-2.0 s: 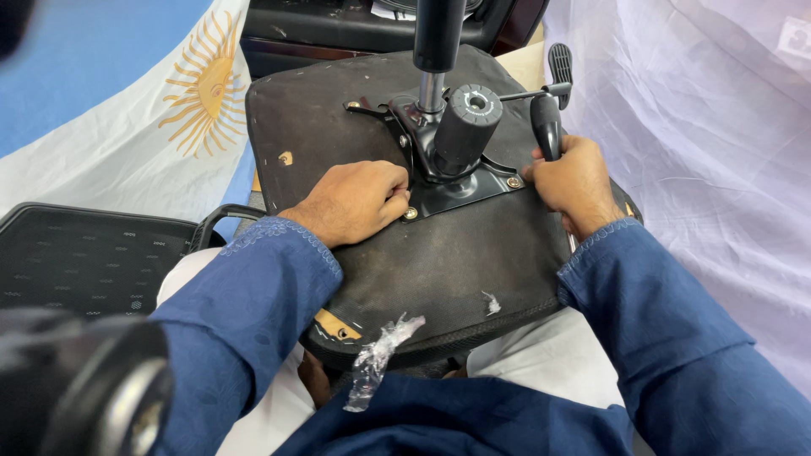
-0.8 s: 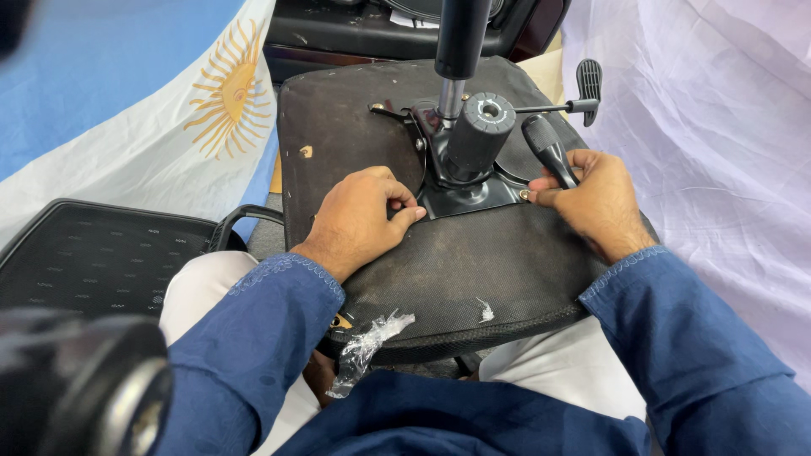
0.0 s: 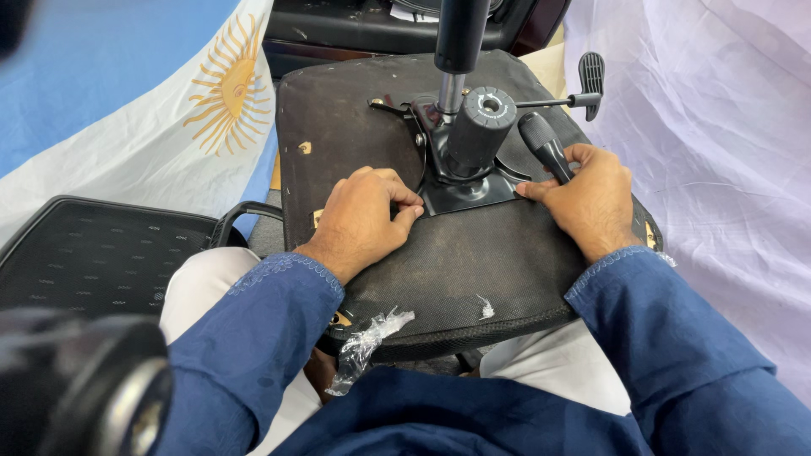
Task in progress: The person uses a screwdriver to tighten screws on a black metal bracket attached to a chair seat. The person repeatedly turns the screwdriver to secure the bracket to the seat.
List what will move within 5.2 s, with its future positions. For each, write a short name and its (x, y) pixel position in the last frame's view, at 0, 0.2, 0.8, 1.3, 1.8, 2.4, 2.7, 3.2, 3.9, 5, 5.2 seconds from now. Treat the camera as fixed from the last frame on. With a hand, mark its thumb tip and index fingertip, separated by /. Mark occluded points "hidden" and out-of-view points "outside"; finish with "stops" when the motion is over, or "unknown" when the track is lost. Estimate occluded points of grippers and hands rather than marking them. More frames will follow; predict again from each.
left hand: (418, 210)/(418, 210) (423, 209)/(408, 207) (424, 210)/(409, 208) (411, 209)/(422, 194) (415, 212)/(420, 207) (419, 213)/(419, 205) (421, 210)/(416, 211) (422, 210)/(407, 214) (423, 210)/(409, 212) (418, 211)/(425, 209) (421, 211)/(408, 210)
right hand: (523, 191)/(548, 179) (528, 188)/(537, 173) (525, 187)/(534, 177) (526, 190)/(531, 179) (523, 191)/(550, 182) (528, 189)/(541, 172) (524, 188)/(546, 172) (525, 189)/(535, 177) (523, 188)/(539, 176) (520, 188)/(546, 178) (528, 189)/(540, 176)

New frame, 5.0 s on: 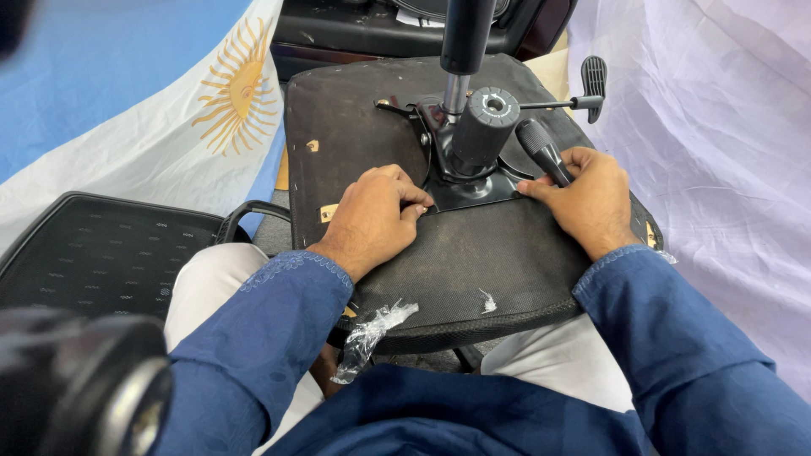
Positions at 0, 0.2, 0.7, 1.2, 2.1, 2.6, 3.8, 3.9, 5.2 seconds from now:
left hand: (422, 208)/(429, 206) (425, 208)/(412, 208) (425, 207)/(412, 208) (432, 209)/(415, 206) (424, 203)/(410, 205) (421, 203)/(421, 204) (424, 206)/(410, 211) (425, 204)/(414, 210) (421, 208)/(419, 203)

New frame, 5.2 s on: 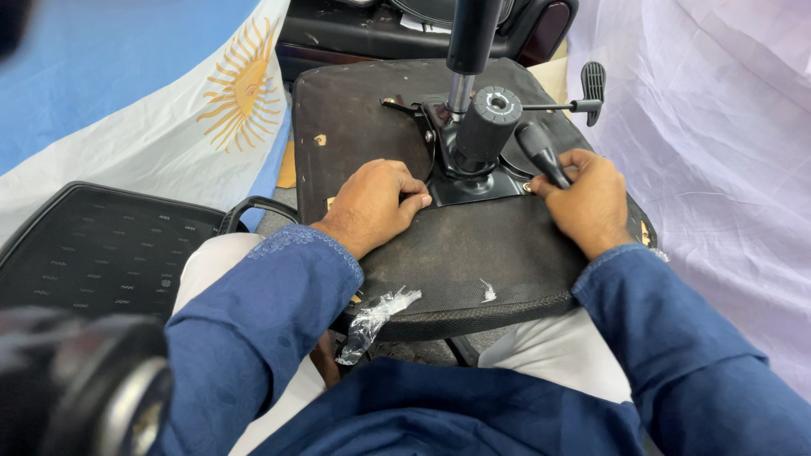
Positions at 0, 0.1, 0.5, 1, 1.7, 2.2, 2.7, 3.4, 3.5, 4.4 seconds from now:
black-handled screwdriver: (544, 156) (552, 153) (544, 156) (543, 154) (544, 159) (544, 162) (540, 171) stops

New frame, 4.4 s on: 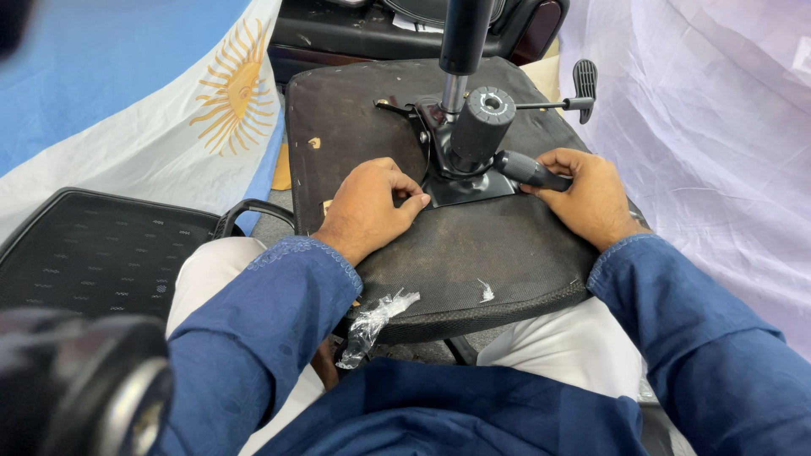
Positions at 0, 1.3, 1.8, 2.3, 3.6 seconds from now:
right hand: (526, 187)/(533, 170) (517, 186)/(548, 160) (524, 191)/(542, 166) (526, 191)/(527, 166) (526, 192)/(524, 165)

